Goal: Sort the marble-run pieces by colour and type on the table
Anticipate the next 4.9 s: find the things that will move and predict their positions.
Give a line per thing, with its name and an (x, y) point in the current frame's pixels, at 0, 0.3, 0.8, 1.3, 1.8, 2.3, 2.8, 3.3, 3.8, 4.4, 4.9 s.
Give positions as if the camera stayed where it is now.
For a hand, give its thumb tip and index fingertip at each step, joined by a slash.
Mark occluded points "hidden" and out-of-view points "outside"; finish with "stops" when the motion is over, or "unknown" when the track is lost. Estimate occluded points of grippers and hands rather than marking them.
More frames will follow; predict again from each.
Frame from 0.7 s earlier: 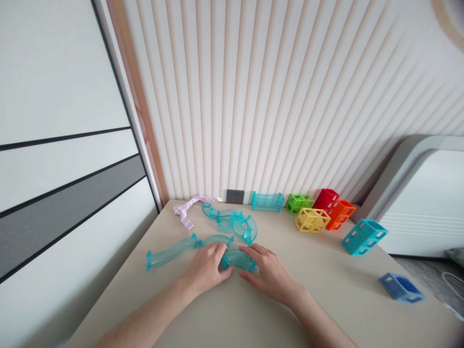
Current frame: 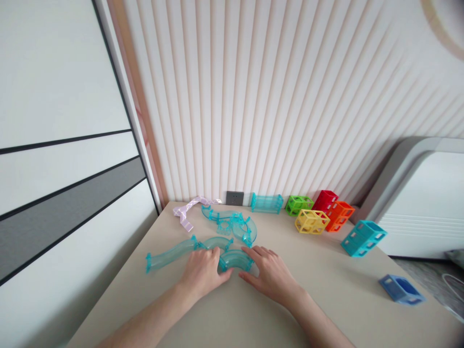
teal curved half-tube: (236, 259) (236, 259) (235, 258) (235, 257) (235, 258) (236, 257) (235, 257) (232, 263) (228, 265) (229, 263) (231, 264)
left hand: (229, 266)/(217, 260) (228, 266)/(215, 262) (229, 266)/(215, 262) (230, 269)/(213, 263) (228, 268)/(214, 263) (227, 267)/(215, 263) (230, 261)/(211, 261) (206, 243)/(207, 240) (208, 248)/(208, 248) (227, 267)/(219, 247) (219, 271)/(220, 252)
right hand: (243, 274)/(241, 250) (246, 269)/(243, 249) (245, 268)/(248, 243) (247, 267)/(253, 261) (246, 266)/(253, 261) (247, 266)/(253, 261) (246, 266)/(253, 262) (244, 271)/(250, 263) (239, 267)/(245, 255) (242, 273)/(248, 264) (244, 262)/(250, 258)

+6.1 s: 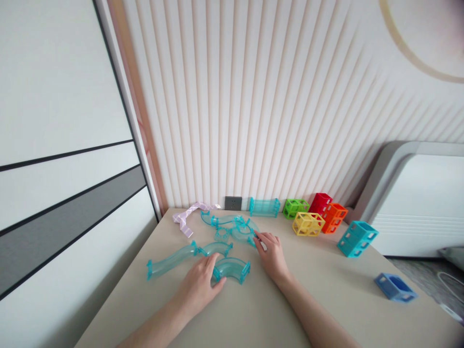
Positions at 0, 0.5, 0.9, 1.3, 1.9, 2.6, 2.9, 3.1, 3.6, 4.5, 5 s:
teal curved half-tube: (243, 236) (245, 239) (250, 250) (243, 254) (249, 300) (235, 274) (232, 265) (232, 265) (232, 265) (233, 270) (230, 267)
left hand: (218, 275)/(221, 256) (218, 275)/(219, 254) (220, 276)/(221, 254) (220, 276)/(221, 254) (224, 287)/(236, 268) (216, 268)/(216, 264) (215, 262)/(213, 260) (220, 267)/(219, 263) (221, 277)/(224, 272) (222, 282)/(221, 270) (221, 284)/(219, 285)
right hand: (255, 238)/(252, 233) (263, 233)/(258, 230) (264, 235)/(259, 231) (258, 241)/(252, 237) (246, 259)/(236, 261) (245, 273)/(233, 255) (242, 288)/(234, 258) (244, 271)/(237, 262) (248, 277)/(236, 260) (243, 284)/(238, 269) (244, 298)/(236, 274)

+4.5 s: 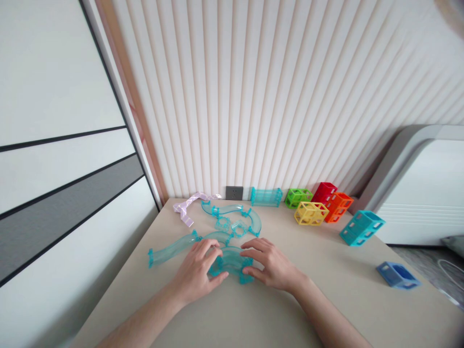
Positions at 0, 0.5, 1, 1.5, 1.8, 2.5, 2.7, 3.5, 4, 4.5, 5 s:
teal curved half-tube: (234, 259) (231, 256) (234, 243) (233, 249) stops
left hand: (223, 270)/(222, 258) (222, 272)/(220, 273) (221, 261)/(221, 233) (220, 258)/(221, 241) (223, 266)/(222, 239) (223, 262)/(221, 239) (223, 261)/(221, 239) (223, 264)/(217, 247) (221, 261)/(212, 260) stops
right hand: (244, 272)/(239, 257) (245, 286)/(237, 262) (249, 247)/(243, 235) (247, 249)/(241, 243) (244, 257)/(242, 242) (239, 267)/(241, 241) (240, 265)/(241, 238) (240, 268)/(249, 253) (241, 266)/(254, 259) (243, 263)/(255, 261) (240, 270)/(255, 260)

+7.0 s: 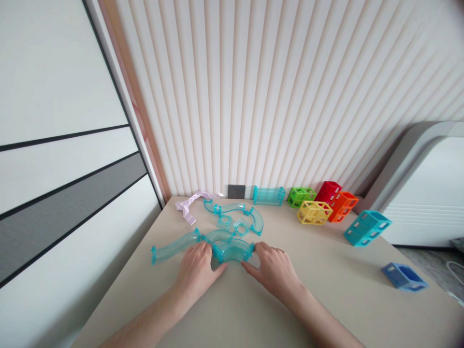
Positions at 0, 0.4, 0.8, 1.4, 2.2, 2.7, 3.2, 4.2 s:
right hand: (246, 261)/(255, 256) (245, 262)/(255, 257) (244, 262)/(254, 257) (245, 257)/(254, 253) (245, 258)/(255, 254) (245, 263)/(254, 255) (247, 264)/(252, 256) (265, 239)/(264, 231)

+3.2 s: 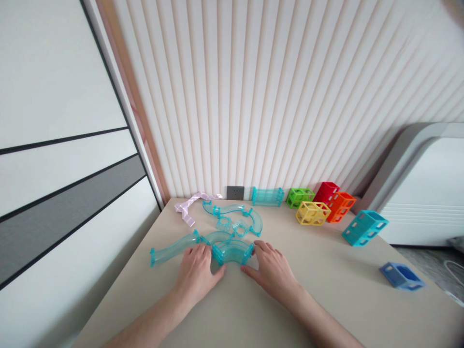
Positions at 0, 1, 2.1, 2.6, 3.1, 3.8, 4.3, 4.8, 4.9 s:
teal curved half-tube: (257, 221) (260, 221) (265, 215) (262, 205) (257, 213) (219, 262) (196, 270) (211, 283) (214, 282)
left hand: (220, 261)/(212, 258) (221, 260)/(213, 258) (220, 260)/(213, 258) (221, 259)/(214, 258) (215, 248)/(211, 246) (223, 315)/(220, 273) (208, 286)/(220, 276) (222, 299)/(233, 283) (223, 297)/(234, 282)
right hand: (246, 266)/(251, 257) (264, 240)/(263, 232) (266, 225)/(266, 226) (271, 220)/(269, 221) (277, 220)/(270, 225) (242, 283)/(236, 281) (255, 250)/(254, 250) (249, 270)/(254, 236) (247, 267)/(251, 235)

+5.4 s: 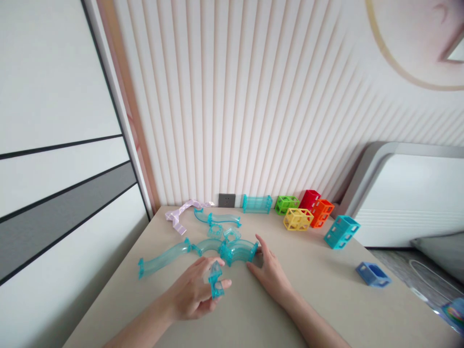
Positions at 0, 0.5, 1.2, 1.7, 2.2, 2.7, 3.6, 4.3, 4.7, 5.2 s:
teal curved half-tube: (241, 251) (262, 236) (261, 220) stops
teal curved half-tube: (241, 247) (262, 233) (261, 217) stops
teal curved half-tube: (215, 277) (218, 275) (224, 270) (225, 267) (225, 267) (229, 268) (230, 271) (243, 273) (243, 271) (246, 269)
left hand: (214, 293)/(230, 285) (215, 290)/(230, 282) (218, 288)/(230, 279) (220, 284)/(221, 285) (220, 284)/(219, 287) (219, 282)/(224, 282) (213, 275)/(225, 268) (227, 272)/(238, 267) (228, 270)/(238, 263) (234, 264)/(243, 262)
right hand: (252, 263)/(255, 236) (270, 246)/(275, 227) (267, 226)/(274, 213) (267, 224)/(273, 213) (266, 225)/(269, 222) (267, 227)/(271, 218) (271, 236)/(271, 225) (250, 281)/(245, 265) (248, 292)/(245, 268) (247, 288)/(247, 268)

